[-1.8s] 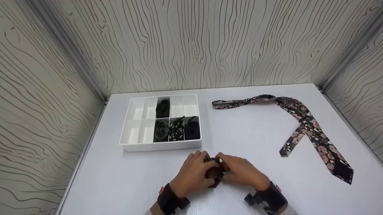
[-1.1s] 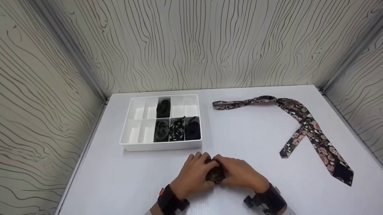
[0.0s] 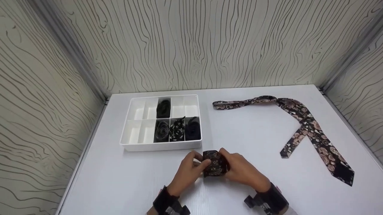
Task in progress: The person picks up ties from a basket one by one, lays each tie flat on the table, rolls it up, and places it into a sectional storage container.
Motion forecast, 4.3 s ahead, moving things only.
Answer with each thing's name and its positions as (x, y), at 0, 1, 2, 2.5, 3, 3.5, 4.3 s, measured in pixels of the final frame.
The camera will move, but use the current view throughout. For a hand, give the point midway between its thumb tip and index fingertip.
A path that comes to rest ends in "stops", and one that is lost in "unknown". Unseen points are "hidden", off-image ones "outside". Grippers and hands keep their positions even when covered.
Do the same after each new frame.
dark brown patterned tie: (214, 164) (204, 156) (187, 122) (179, 102) stops
left hand: (212, 164) (210, 160) (192, 126) (182, 107) (180, 107) (179, 105) (183, 110)
right hand: (225, 171) (214, 158) (209, 132) (204, 136) stops

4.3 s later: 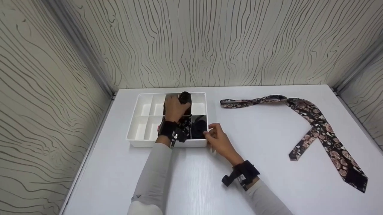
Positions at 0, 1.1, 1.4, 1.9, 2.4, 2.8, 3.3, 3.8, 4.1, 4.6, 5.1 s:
black tie with pink flowers: (308, 110) (308, 110) (308, 110) (308, 110) (305, 111) (302, 112) (290, 119) (267, 128) (247, 145) (232, 168) (233, 171)
left hand: (190, 108) (188, 107) (191, 112) (209, 136) (208, 161) (208, 167) (214, 173) (222, 172) (227, 166) (232, 173) (227, 176)
right hand: (211, 135) (212, 136) (233, 135) (302, 131) (321, 141) (315, 143) (292, 148) (267, 157) (252, 168) (243, 185) (253, 178)

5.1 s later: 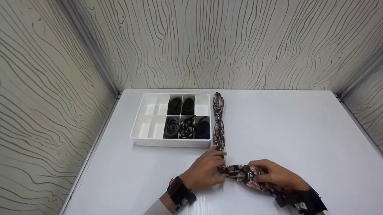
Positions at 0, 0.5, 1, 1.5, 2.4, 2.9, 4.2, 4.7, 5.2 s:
black tie with pink flowers: (235, 171) (238, 166) (239, 165) (245, 158) (252, 154) (252, 159) (247, 158) (247, 164) (247, 163)
left hand: (228, 177) (217, 176) (209, 175) (197, 175) (181, 172) (175, 176) (161, 157) (153, 152) (150, 158)
right hand: (254, 180) (268, 175) (276, 170) (286, 164) (296, 158) (301, 165) (311, 169) (317, 171) (313, 165)

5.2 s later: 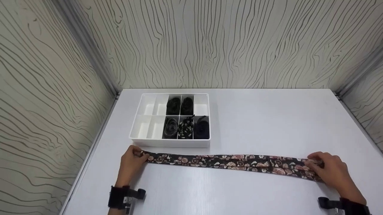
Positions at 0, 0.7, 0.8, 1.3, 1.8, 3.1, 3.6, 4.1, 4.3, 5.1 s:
black tie with pink flowers: (245, 163) (245, 163) (245, 163) (247, 163) (248, 163) (252, 163) (253, 163) (252, 164) (252, 164) (255, 165)
left hand: (149, 158) (159, 158) (159, 158) (170, 159) (177, 160) (186, 166) (190, 168) (194, 170) (193, 170) (203, 170)
right hand: (311, 163) (272, 170) (272, 170) (272, 170) (272, 170) (192, 177) (192, 170) (195, 169) (197, 169) (203, 169)

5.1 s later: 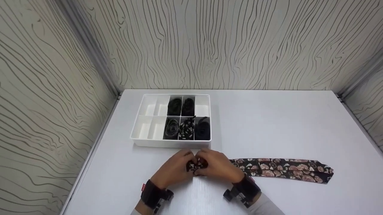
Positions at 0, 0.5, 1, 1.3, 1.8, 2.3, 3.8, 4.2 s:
left hand: (200, 173) (202, 173) (205, 175) (206, 175) (209, 176) (213, 175) (216, 179) (218, 180)
right hand: (201, 172) (203, 173) (206, 174) (207, 172) (209, 175) (212, 176) (215, 179) (216, 180)

